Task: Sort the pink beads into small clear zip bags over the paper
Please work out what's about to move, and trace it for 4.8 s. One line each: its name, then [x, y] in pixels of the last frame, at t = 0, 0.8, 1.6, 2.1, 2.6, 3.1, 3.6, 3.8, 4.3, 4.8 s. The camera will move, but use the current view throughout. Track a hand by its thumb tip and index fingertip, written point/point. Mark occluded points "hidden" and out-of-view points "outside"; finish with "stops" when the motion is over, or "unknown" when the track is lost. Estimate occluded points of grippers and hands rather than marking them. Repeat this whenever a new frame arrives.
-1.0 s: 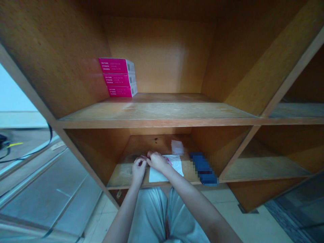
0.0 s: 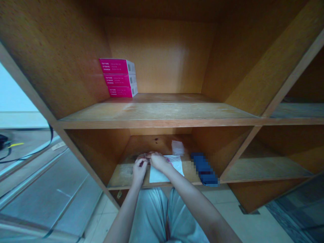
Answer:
small clear zip bag: [144, 157] [148, 154] [147, 160] [149, 161] [149, 160] [153, 160] [156, 160] [158, 159] [163, 158] [162, 158]
left hand: [146, 161]/[148, 162] [152, 162]/[154, 159] [154, 162]/[151, 150] [155, 163]/[153, 153] [153, 162]/[151, 154] [157, 164]/[154, 156] [162, 164]/[159, 156] [163, 164]/[161, 156] [170, 164]/[167, 157] [169, 164]/[166, 156]
right hand: [150, 159]/[145, 159] [151, 152]/[152, 155] [154, 160]/[149, 157] [155, 159]/[151, 161] [172, 148]/[169, 149] [176, 154]/[170, 152] [176, 154]/[170, 152] [176, 154]/[170, 152] [174, 153]/[166, 153] [176, 154]/[168, 153]

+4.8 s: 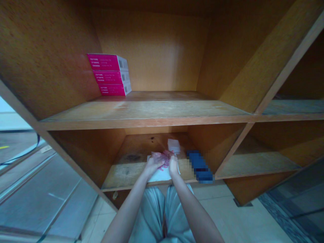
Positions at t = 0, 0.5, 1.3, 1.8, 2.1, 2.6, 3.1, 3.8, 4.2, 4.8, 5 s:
small clear zip bag: [158, 157] [156, 157] [147, 161] [147, 161] [147, 161] [147, 160] [154, 155] [156, 163] [156, 167] [155, 170] [156, 170]
left hand: [165, 163]/[162, 155] [162, 161]/[160, 154] [152, 162]/[151, 157] [152, 163]/[150, 156] [152, 163]/[150, 156] [152, 163]/[150, 154] [152, 163]/[150, 157] [147, 159]/[152, 157] [153, 162]/[154, 161] [152, 163]/[151, 163] [156, 165]/[156, 164]
right hand: [172, 152]/[164, 152] [173, 152]/[165, 152] [173, 153]/[166, 152] [173, 154]/[166, 152] [171, 154]/[166, 153] [155, 161]/[156, 162] [164, 157]/[163, 157] [166, 158]/[164, 156] [163, 160]/[162, 158] [162, 161]/[160, 165] [161, 162]/[159, 165]

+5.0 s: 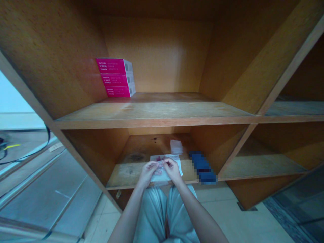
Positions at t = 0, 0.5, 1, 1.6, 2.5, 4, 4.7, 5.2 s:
small clear zip bag: [159, 170] [159, 172] [159, 171] [159, 171] [159, 168] [159, 158] [165, 150] [176, 142]
left hand: [159, 165]/[159, 164] [159, 165]/[158, 165] [159, 165]/[159, 166] [157, 164]/[157, 164] [159, 164]/[161, 162] [160, 166]/[157, 161] [154, 161]/[156, 161] [154, 161]/[156, 161]
right hand: [164, 162]/[162, 165] [162, 165]/[159, 166] [162, 165]/[161, 168] [164, 161]/[161, 165] [166, 159]/[162, 163] [165, 160]/[163, 157] [171, 154]/[169, 151] [180, 142]/[178, 141]

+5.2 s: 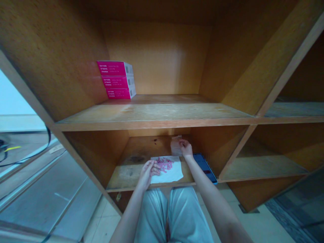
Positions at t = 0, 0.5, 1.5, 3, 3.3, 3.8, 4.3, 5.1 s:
small clear zip bag: [176, 144] [176, 145] [176, 147] [175, 147] [175, 137] [160, 152] [159, 153] [160, 165]
left hand: [154, 163]/[156, 163] [154, 163]/[156, 163] [148, 159]/[149, 158] [149, 160]/[150, 160] [149, 160]/[150, 159] [151, 158]/[151, 156] [154, 156]/[150, 153] [159, 161]/[161, 162]

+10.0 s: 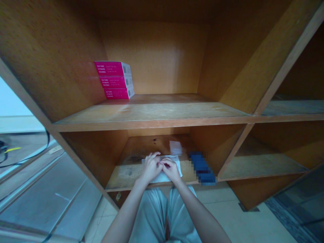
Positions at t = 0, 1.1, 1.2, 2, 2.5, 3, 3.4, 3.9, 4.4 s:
small clear zip bag: [160, 162] [159, 162] [159, 162] [160, 162] [158, 164] [158, 164] [156, 164] [152, 162] [154, 163]
left hand: [160, 164]/[161, 165] [160, 163]/[162, 163] [160, 164]/[162, 163] [161, 164]/[164, 164] [158, 171]/[160, 156] [158, 171]/[163, 157] [158, 169]/[161, 158] [155, 166]/[154, 157] [155, 166]/[152, 157]
right hand: [162, 164]/[159, 165] [161, 165]/[158, 162] [161, 165]/[158, 161] [161, 165]/[158, 164] [159, 167]/[158, 160] [158, 167]/[158, 160] [163, 164]/[160, 163] [170, 161]/[167, 159] [170, 161]/[166, 160]

